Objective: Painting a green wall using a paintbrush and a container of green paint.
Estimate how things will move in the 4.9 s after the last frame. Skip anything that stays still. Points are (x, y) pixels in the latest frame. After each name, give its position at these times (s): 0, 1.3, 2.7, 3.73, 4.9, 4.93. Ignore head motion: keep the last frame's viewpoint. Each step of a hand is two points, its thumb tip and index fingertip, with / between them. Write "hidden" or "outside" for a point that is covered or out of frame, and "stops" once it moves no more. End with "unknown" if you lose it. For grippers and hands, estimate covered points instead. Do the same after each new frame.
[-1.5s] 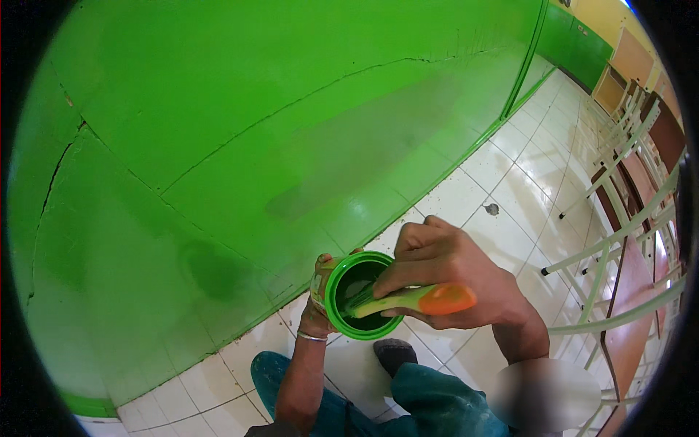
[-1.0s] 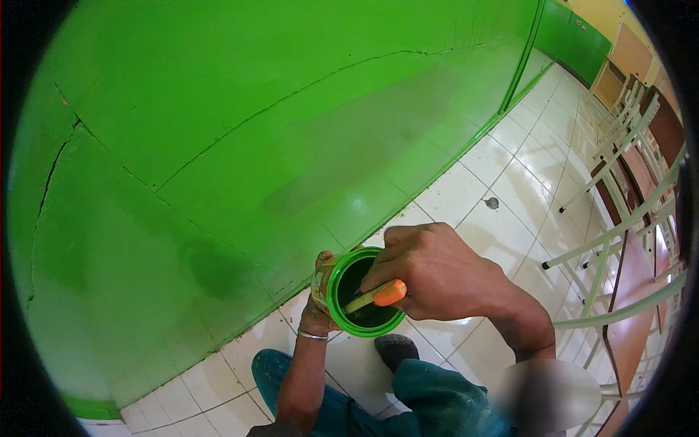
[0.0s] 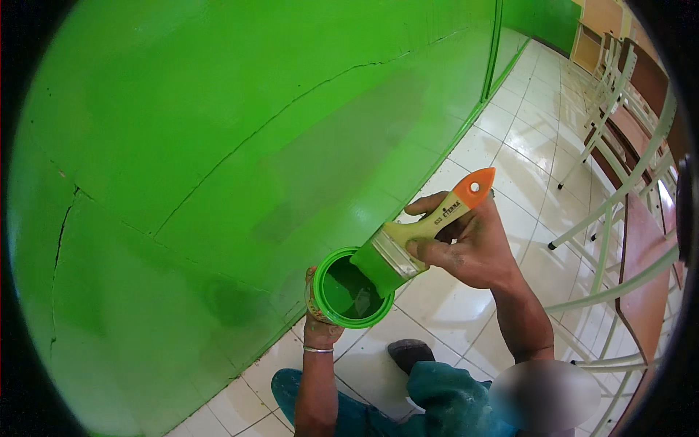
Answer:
green paint can with red label: (352, 288) (256, 315) (226, 330) (216, 391) (207, 406) (206, 407)
paintbrush with orange-tipped handle: (417, 235) (349, 235) (453, 128) (292, 302) (314, 231) (324, 215)
left hand: (312, 302)/(322, 277) (262, 356)/(257, 286) (261, 360)/(243, 282) (244, 428)/(216, 347) (235, 434)/(205, 373) (233, 434)/(203, 372)
right hand: (417, 246)/(414, 217) (349, 243)/(349, 224) (448, 129)/(452, 123) (289, 308)/(287, 296) (299, 256)/(306, 233) (313, 228)/(322, 207)

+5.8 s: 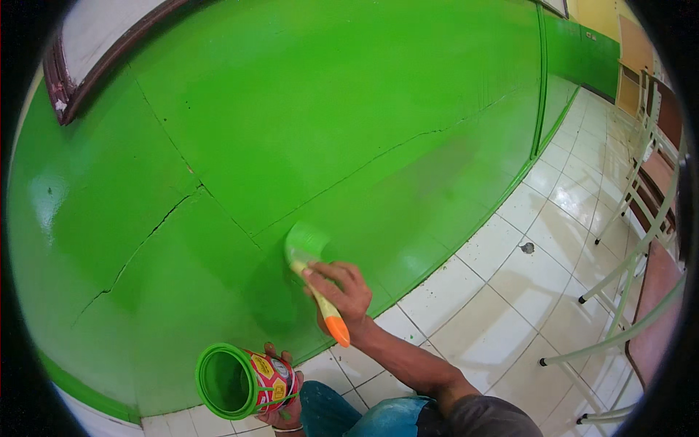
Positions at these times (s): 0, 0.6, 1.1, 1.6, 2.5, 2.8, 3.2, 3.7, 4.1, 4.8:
green paint can with red label: (246, 381) (250, 370) (262, 354) (268, 350) (278, 345) (282, 343) (291, 336) (299, 330) (292, 334) hidden
paintbrush with orange-tipped handle: (313, 282) (454, 171) (499, 145) (438, 191) (508, 147) (509, 155) (458, 197) (508, 159) (493, 177) (497, 177)
left hand: (251, 408)/(246, 356) (258, 393)/(250, 344) (270, 384)/(269, 330) unknown
right hand: (310, 288)/(308, 272) (452, 169)/(455, 163) (494, 143)/(499, 140) (434, 193)/(441, 181) (500, 144)/(505, 140) (501, 155)/(509, 150) (450, 198)/(460, 188) (505, 156)/(506, 153) (491, 178)/(497, 173) (496, 174)/(496, 171)

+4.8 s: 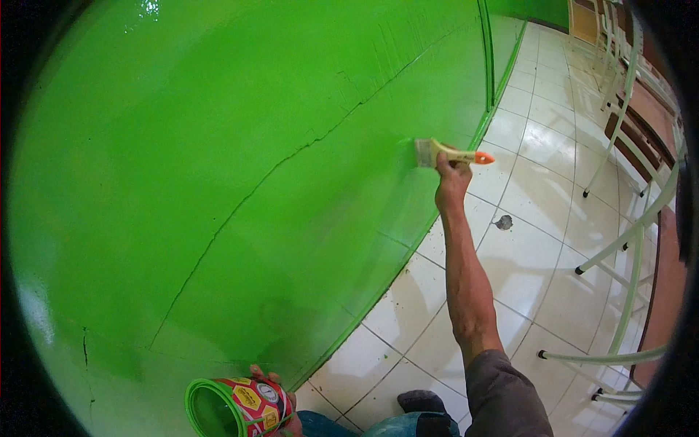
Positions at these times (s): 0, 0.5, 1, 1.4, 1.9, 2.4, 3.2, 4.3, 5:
green paint can with red label: hidden hidden (236, 415) (229, 422) (232, 422) (229, 424) (230, 419) (222, 432) outside
paintbrush with orange-tipped handle: (444, 154) (415, 204) (407, 191) (355, 231) (343, 282) (451, 152) (433, 184) (357, 309) (491, 298)
right hand: (441, 152)/(442, 146) (405, 210)/(413, 200) (397, 193)/(407, 181) (352, 231)/(358, 222) (338, 287)/(341, 272) (436, 156)/(443, 148) (426, 191)/(435, 183) (357, 312)/(358, 304) (500, 304)/(495, 290)

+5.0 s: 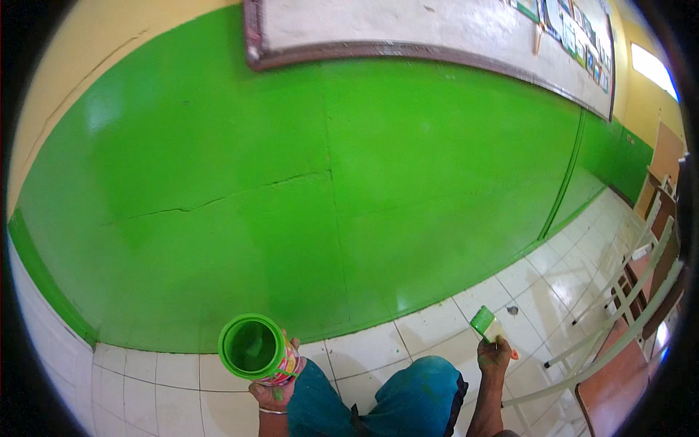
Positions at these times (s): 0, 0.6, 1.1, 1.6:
green paint can with red label: (259, 351) (261, 360) (270, 360) (251, 353)
paintbrush with orange-tipped handle: (494, 332) (477, 286) (388, 225) (368, 171)
left hand: (258, 386)/(263, 335) (262, 400)/(266, 352) (270, 402)/(276, 351) (250, 387)/(258, 344)
right hand: (499, 337)/(497, 330) (485, 293)/(480, 277) (372, 234)/(386, 209) (345, 174)/(358, 162)

